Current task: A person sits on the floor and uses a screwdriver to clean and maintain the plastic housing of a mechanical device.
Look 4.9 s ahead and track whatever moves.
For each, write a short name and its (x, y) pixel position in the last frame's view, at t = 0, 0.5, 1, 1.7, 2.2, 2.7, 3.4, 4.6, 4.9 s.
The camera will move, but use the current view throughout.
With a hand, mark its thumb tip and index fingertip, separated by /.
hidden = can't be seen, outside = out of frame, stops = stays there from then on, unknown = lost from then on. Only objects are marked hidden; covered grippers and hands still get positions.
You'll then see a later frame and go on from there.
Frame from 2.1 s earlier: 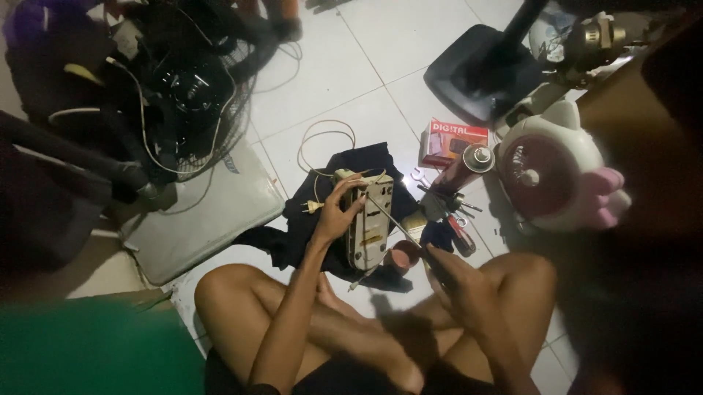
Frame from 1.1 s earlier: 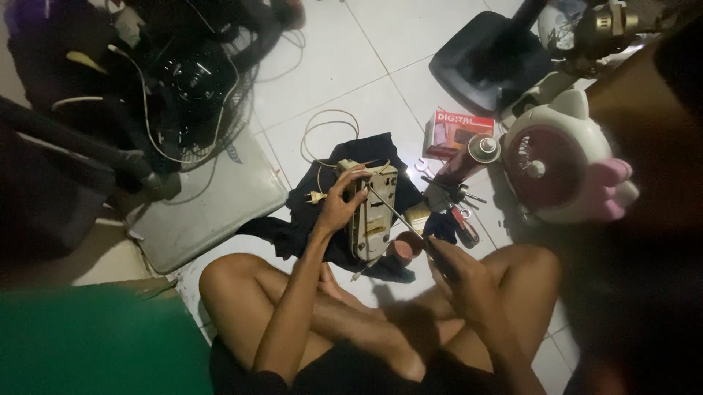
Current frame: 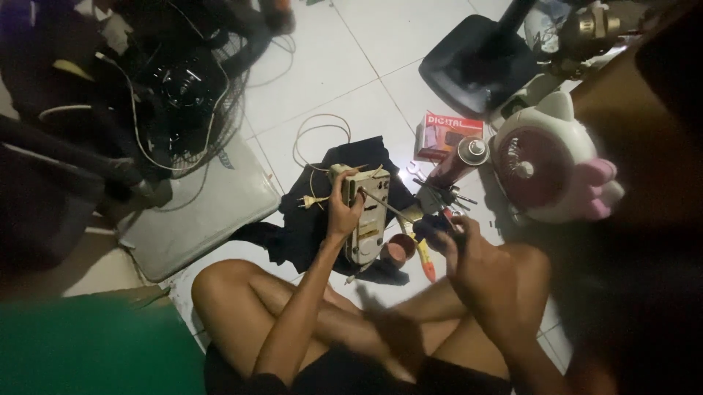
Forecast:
long screwdriver with dark handle: (417, 223) (420, 222) (418, 219) (421, 218) (408, 221) (408, 220) (436, 224) stops
left hand: (360, 195)/(356, 173) (360, 196)/(355, 171) (362, 195)/(356, 171) (361, 195)/(356, 171) (373, 188)/(353, 173) stops
right hand: (442, 250)/(462, 220) (451, 245)/(466, 225) (455, 237)/(473, 238) (454, 247)/(475, 236) (426, 251)/(458, 236) (427, 239)/(445, 224) (451, 252)/(458, 232) stops

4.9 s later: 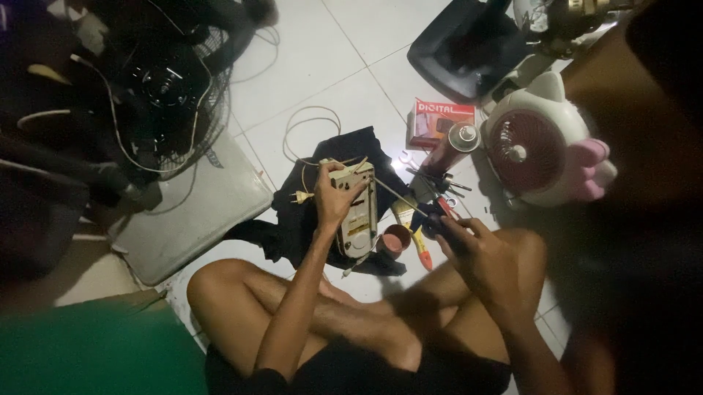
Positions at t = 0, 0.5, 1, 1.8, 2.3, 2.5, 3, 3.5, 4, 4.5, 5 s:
long screwdriver with dark handle: (426, 215) (428, 208) (430, 203) (431, 196) (433, 196) (430, 192) (418, 192) (425, 215) (424, 198) (427, 204) (432, 202)
left hand: (367, 179)/(342, 170) (366, 179)/(342, 169) (364, 177)/(343, 167) (364, 177)/(344, 166) (363, 178)/(343, 166) (361, 175)/(343, 163) (355, 183)/(337, 169) (369, 188)/(361, 167) (368, 179)/(368, 166) stops
right hand: (443, 239)/(444, 219) (444, 231)/(460, 208) (456, 224)/(471, 202) (452, 214)/(479, 187) (449, 212)/(482, 208) (459, 217)/(471, 195) (451, 226)/(472, 202) (435, 247)/(461, 230) (446, 228)/(458, 211) (464, 229)/(458, 202) (466, 231)/(462, 209)

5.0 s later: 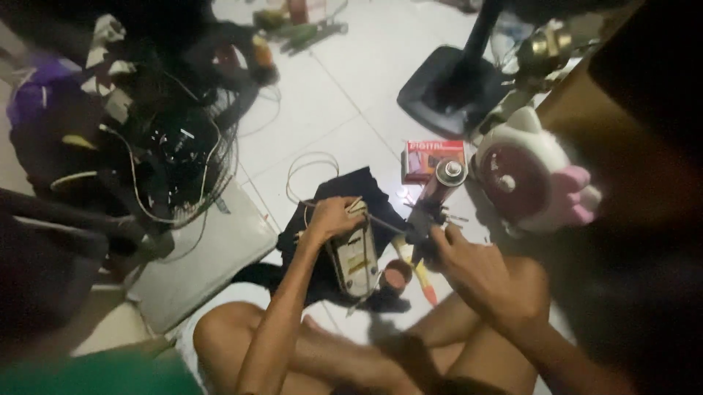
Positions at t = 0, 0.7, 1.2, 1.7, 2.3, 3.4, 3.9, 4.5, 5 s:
long screwdriver with dark handle: (409, 234) (414, 236) (405, 233) (402, 238) (401, 244) (387, 252) (388, 250) (387, 254) (386, 246)
left hand: (360, 224)/(354, 208) (362, 220)/(356, 205) (358, 220)/(353, 205) (358, 221)/(353, 205) (356, 221)/(351, 204) (337, 238)/(329, 212) (336, 234)/(330, 211) stops
right hand: (443, 260)/(437, 239) (443, 251)/(433, 231) (426, 256)/(424, 230) (432, 256)/(425, 242) (409, 252)/(423, 250) (412, 273)/(407, 252) (409, 270)/(409, 247) (419, 291)/(414, 253) (412, 261)/(415, 232)

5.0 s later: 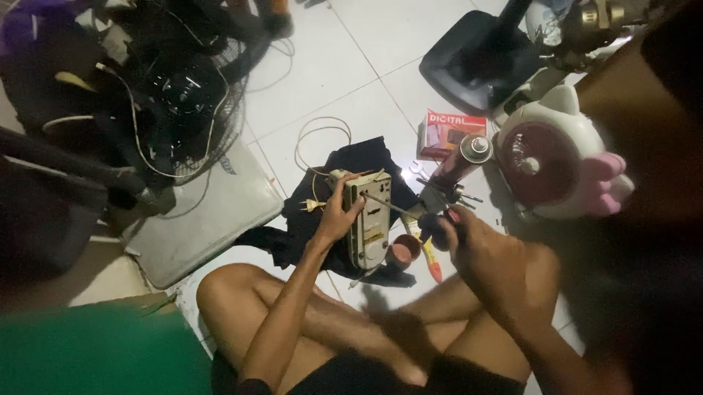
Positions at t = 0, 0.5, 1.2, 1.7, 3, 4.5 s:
long screwdriver with dark handle: (421, 219) (414, 216) (420, 216) (415, 219) (414, 223) (424, 242)
right hand: (448, 238)/(455, 208) (446, 238)/(464, 222) (450, 236)/(465, 222) (444, 252)/(459, 237) (437, 248)/(435, 224) (446, 267)/(452, 248)

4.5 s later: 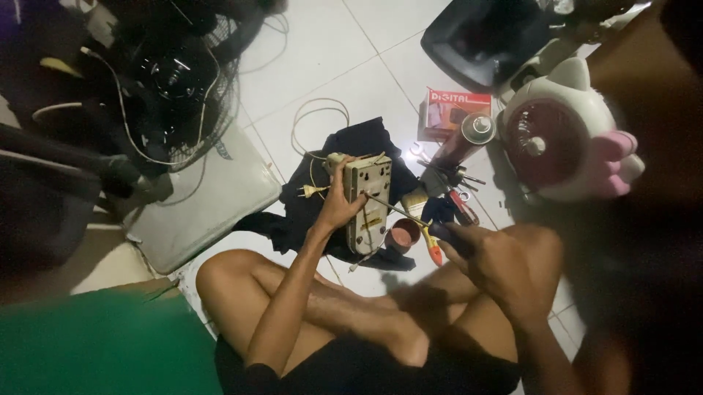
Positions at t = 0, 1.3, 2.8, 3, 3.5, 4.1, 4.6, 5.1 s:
right hand: (445, 251)/(452, 231) (436, 259)/(439, 236) (459, 262)/(454, 232) (444, 249)/(465, 223) (456, 245)/(473, 222) (464, 234)/(486, 222) (456, 243)/(478, 229) (451, 244)/(479, 242)

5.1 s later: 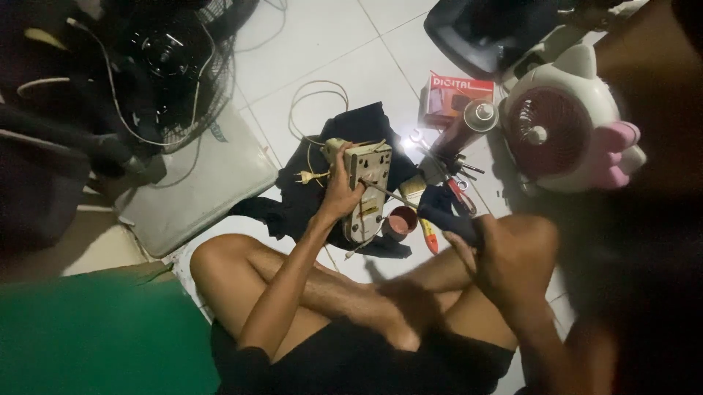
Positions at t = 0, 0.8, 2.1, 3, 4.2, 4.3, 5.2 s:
long screwdriver with dark handle: (422, 211) (420, 211) (412, 220) (415, 219) (414, 216) (417, 215) (434, 219)
left hand: (365, 178)/(351, 144) (369, 175)/(351, 146) (374, 186)/(346, 150) (371, 179)/(347, 151) (377, 171)/(347, 149) (376, 172)/(348, 150) (380, 179)/(349, 152)
right hand: (455, 233)/(483, 232) (447, 239)/(470, 223) (441, 245)/(452, 224) (445, 243)/(451, 216) (434, 235)/(440, 231) (432, 234)/(440, 229) (458, 251)/(453, 225)

